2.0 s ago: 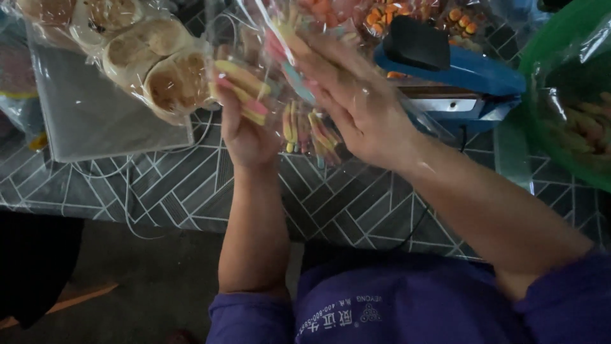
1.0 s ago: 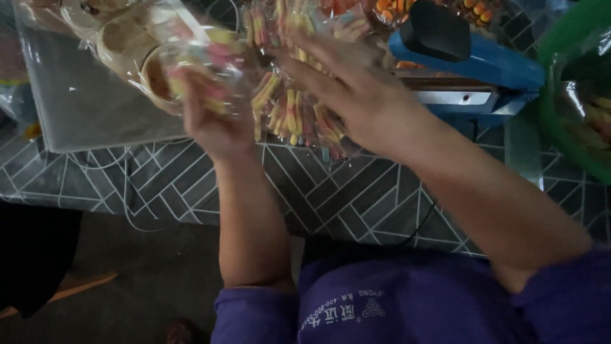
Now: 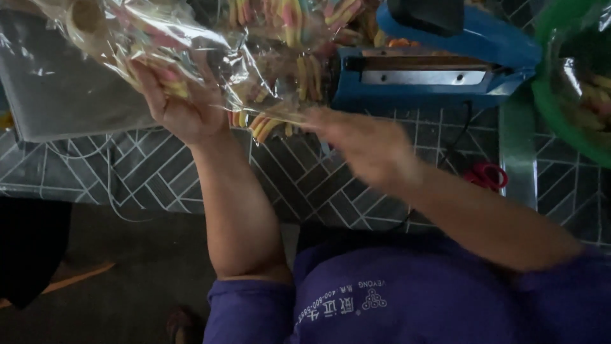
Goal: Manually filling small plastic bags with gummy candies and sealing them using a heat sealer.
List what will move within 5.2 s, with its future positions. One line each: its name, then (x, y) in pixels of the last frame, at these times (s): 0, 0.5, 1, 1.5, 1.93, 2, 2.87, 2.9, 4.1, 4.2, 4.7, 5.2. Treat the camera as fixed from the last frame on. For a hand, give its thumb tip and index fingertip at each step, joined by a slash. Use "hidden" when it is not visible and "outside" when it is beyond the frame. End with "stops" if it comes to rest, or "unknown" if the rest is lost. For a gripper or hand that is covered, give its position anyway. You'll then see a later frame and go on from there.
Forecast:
large clear plastic bag: (210, 62) (226, 69) (226, 63) (227, 68) (230, 51) (230, 47) (238, 48) (238, 48) (220, 51) (222, 59) (222, 59) (225, 50)
small packet of gummy worms: (291, 117) (311, 118) (362, 121) (361, 133) (296, 73) (278, 70) (211, 31) (207, 27) hidden hidden hidden hidden
small packet of gummy worms: (264, 124) (264, 124) (264, 124) (264, 124) (264, 124) (264, 124) (264, 124) (264, 124) (264, 124) (264, 124) (274, 131) (307, 172)
left hand: (142, 76)/(150, 77) (145, 79)/(124, 58) (153, 68)/(141, 62) (145, 66)/(155, 50) (170, 63)/(177, 59) (176, 61)/(182, 52) (196, 58)/(216, 22) (206, 59)/(223, 32) (149, 74)/(153, 36) (148, 74)/(148, 36) (151, 68)/(153, 26) (155, 67)/(166, 26)
right hand: (333, 133)/(309, 126) (339, 147)/(318, 133) (386, 142)/(380, 125) (399, 149)/(392, 130) (323, 89)/(320, 70) (316, 79)/(304, 56) (228, 45)/(240, 36) (227, 44)/(243, 34) (336, 148)/(329, 149) (308, 137)/(298, 136) (277, 140)/(260, 114) (323, 178)/(309, 163)

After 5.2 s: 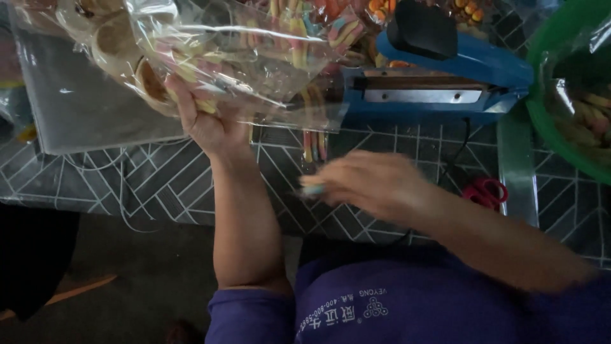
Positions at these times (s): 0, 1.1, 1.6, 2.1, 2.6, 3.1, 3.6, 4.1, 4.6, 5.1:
large clear plastic bag: (237, 69) (264, 61) (260, 61) (289, 68) (296, 82) (276, 82) (274, 79) (274, 80) (273, 77) (279, 73)
small packet of gummy worms: (315, 186) (256, 41) (231, 30) hidden hidden hidden hidden hidden hidden hidden
small packet of gummy worms: (315, 145) (315, 145) (315, 145) (315, 145) (315, 145) (315, 145) (333, 152) (357, 165) (386, 164) (405, 120)
left hand: (170, 84)/(183, 47) (213, 76)/(219, 50) (218, 73)/(232, 56) (242, 70)/(258, 49) (253, 70)/(264, 66) (197, 73)/(213, 62) (198, 77)/(208, 56) (200, 76)/(209, 54) (203, 76)/(210, 58) (203, 76)/(207, 61)
right hand: (328, 191)/(315, 177) (275, 58)/(262, 19) (267, 62)/(242, 5) (324, 82)/(259, 42) (343, 119)/(300, 66) (348, 194)/(342, 167) (339, 210)/(323, 182) (375, 187)/(348, 183) (419, 168)/(409, 158) (420, 151)/(425, 134)

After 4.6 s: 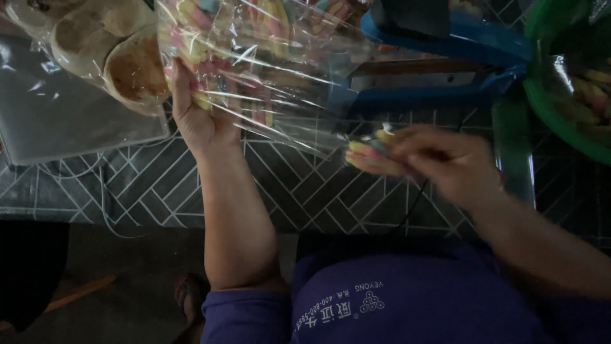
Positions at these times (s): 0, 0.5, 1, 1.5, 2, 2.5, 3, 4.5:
large clear plastic bag: (253, 67) (259, 63) (256, 67) (264, 58) (267, 51) (302, 62) (411, 133) (392, 172)
small packet of gummy worms: (374, 155) (389, 109) (335, 98) (299, 80) (259, 31) (302, 36) (364, 116) (342, 147)
left hand: (176, 70)/(183, 50) (178, 70)/(180, 54) (176, 70)/(197, 59) (203, 65)/(211, 50) (212, 64)/(217, 55) (133, 82)/(198, 7) (322, 136)/(336, 125) (323, 161)/(305, 127)
right hand: (411, 157)/(399, 147) (409, 141)/(413, 122) (340, 135)/(358, 98) (319, 109)/(307, 57) (285, 68)/(265, 9) (306, 61)/outside (394, 125)/(360, 99) (385, 169)/(376, 130)

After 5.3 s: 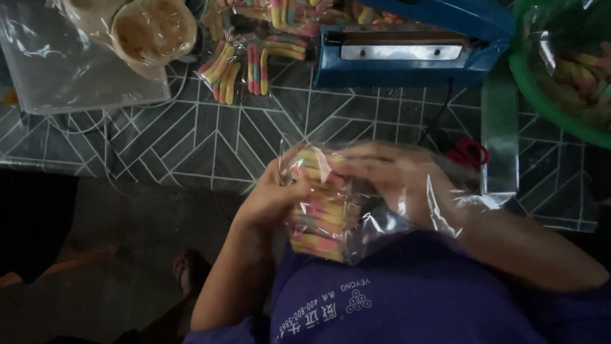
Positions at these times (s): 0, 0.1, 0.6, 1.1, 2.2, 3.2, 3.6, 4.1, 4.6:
large clear plastic bag: (372, 196) (373, 190) (359, 179) (139, 175) (170, 140) (232, 132) (259, 134) (293, 149) (295, 148)
small packet of gummy worms: (320, 167) (321, 157) (309, 146) hidden hidden hidden hidden hidden hidden
small packet of gummy worms: (227, 83) (227, 83) (227, 83) (227, 83) (289, 147) (348, 149) (405, 121) (368, 88) (418, 98)
small packet of gummy worms: (258, 70) (258, 70) (258, 70) (258, 70) (275, 131) (315, 100) stops
left hand: (321, 186)/(327, 149) (308, 171)/(319, 141) (309, 161)/(312, 160) (183, 176)/(150, 167) (159, 160)/(191, 135) (160, 147)/(189, 137) (180, 151)/(202, 144) (220, 158)/(221, 155) (217, 148)/(230, 149)
right hand: (359, 188)/(338, 166) (363, 174)/(346, 157) (344, 194)/(340, 153) (290, 109)/(269, 82) (282, 118)/(276, 124) (360, 167)/(332, 140) (442, 129)/(418, 63) (382, 117)/(375, 93) (423, 128)/(403, 116)

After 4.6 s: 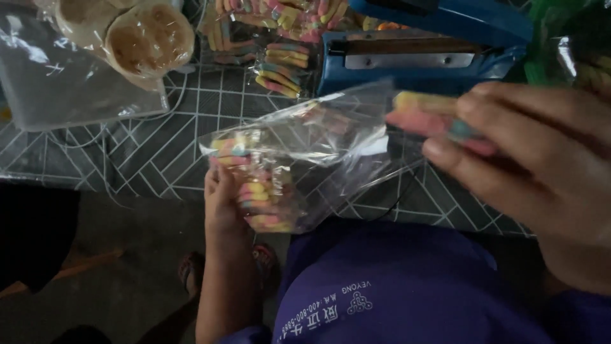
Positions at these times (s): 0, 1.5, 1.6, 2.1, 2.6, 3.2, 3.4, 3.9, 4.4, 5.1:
large clear plastic bag: (301, 158) (351, 184) (352, 179) (371, 174) (374, 176) (365, 173) (346, 166) (151, 152) (262, 134) (322, 155)
small packet of gummy worms: (439, 122) (319, 172) (322, 166) (322, 170) (310, 179) (297, 168) (282, 159) hidden hidden hidden
small packet of gummy worms: (327, 118) (327, 118) (327, 118) (327, 118) (327, 118) (327, 118) (327, 118) (316, 114) (365, 132) (541, 106)
left hand: (221, 161)/(234, 160) (297, 194)/(295, 151) (293, 180)/(286, 158) (301, 177)/(297, 139) (296, 168)/(300, 141) (297, 172)/(292, 148) (287, 169)/(289, 155) (137, 170)/(161, 154) (185, 153)/(228, 147) (243, 166)/(254, 150)
right hand: (442, 149)/(421, 140) (349, 169)/(338, 144) (346, 170)/(338, 138) (363, 183)/(341, 132) (350, 193)/(336, 183) (318, 186)/(303, 149) (324, 180)/(293, 131) (332, 127)/(322, 117) (389, 129)/(379, 119) (552, 97)/(519, 104)

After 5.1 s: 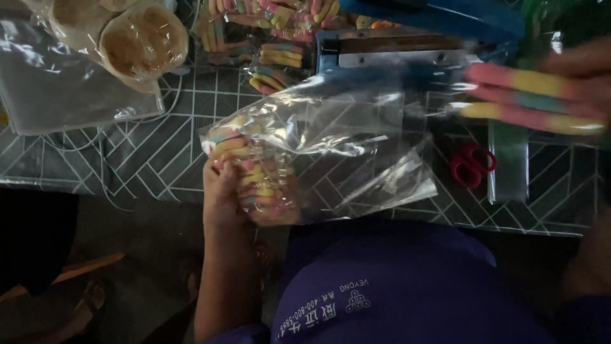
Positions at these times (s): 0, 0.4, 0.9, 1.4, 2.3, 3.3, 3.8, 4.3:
large clear plastic bag: (315, 153) (340, 161) (360, 166) (371, 172) (386, 173) (350, 139) (383, 127) (378, 126)
small packet of gummy worms: (530, 98) (384, 181) (379, 182) (386, 205) (358, 196) (298, 181) hidden hidden
left hand: (236, 165)/(248, 149) (268, 165)/(271, 153) (281, 157)/(287, 143) (297, 155)/(307, 133) (315, 137)/(326, 127) (272, 149)/(278, 125) (301, 165)/(285, 134) (317, 132)/(329, 152)
right hand: (540, 89)/(509, 97) (418, 174)/(385, 163) (395, 179)/(366, 164) (393, 216)/(358, 197) (389, 208)/(361, 170) (579, 132)/(547, 61) (477, 112)/(455, 148) (440, 122)/(437, 103)

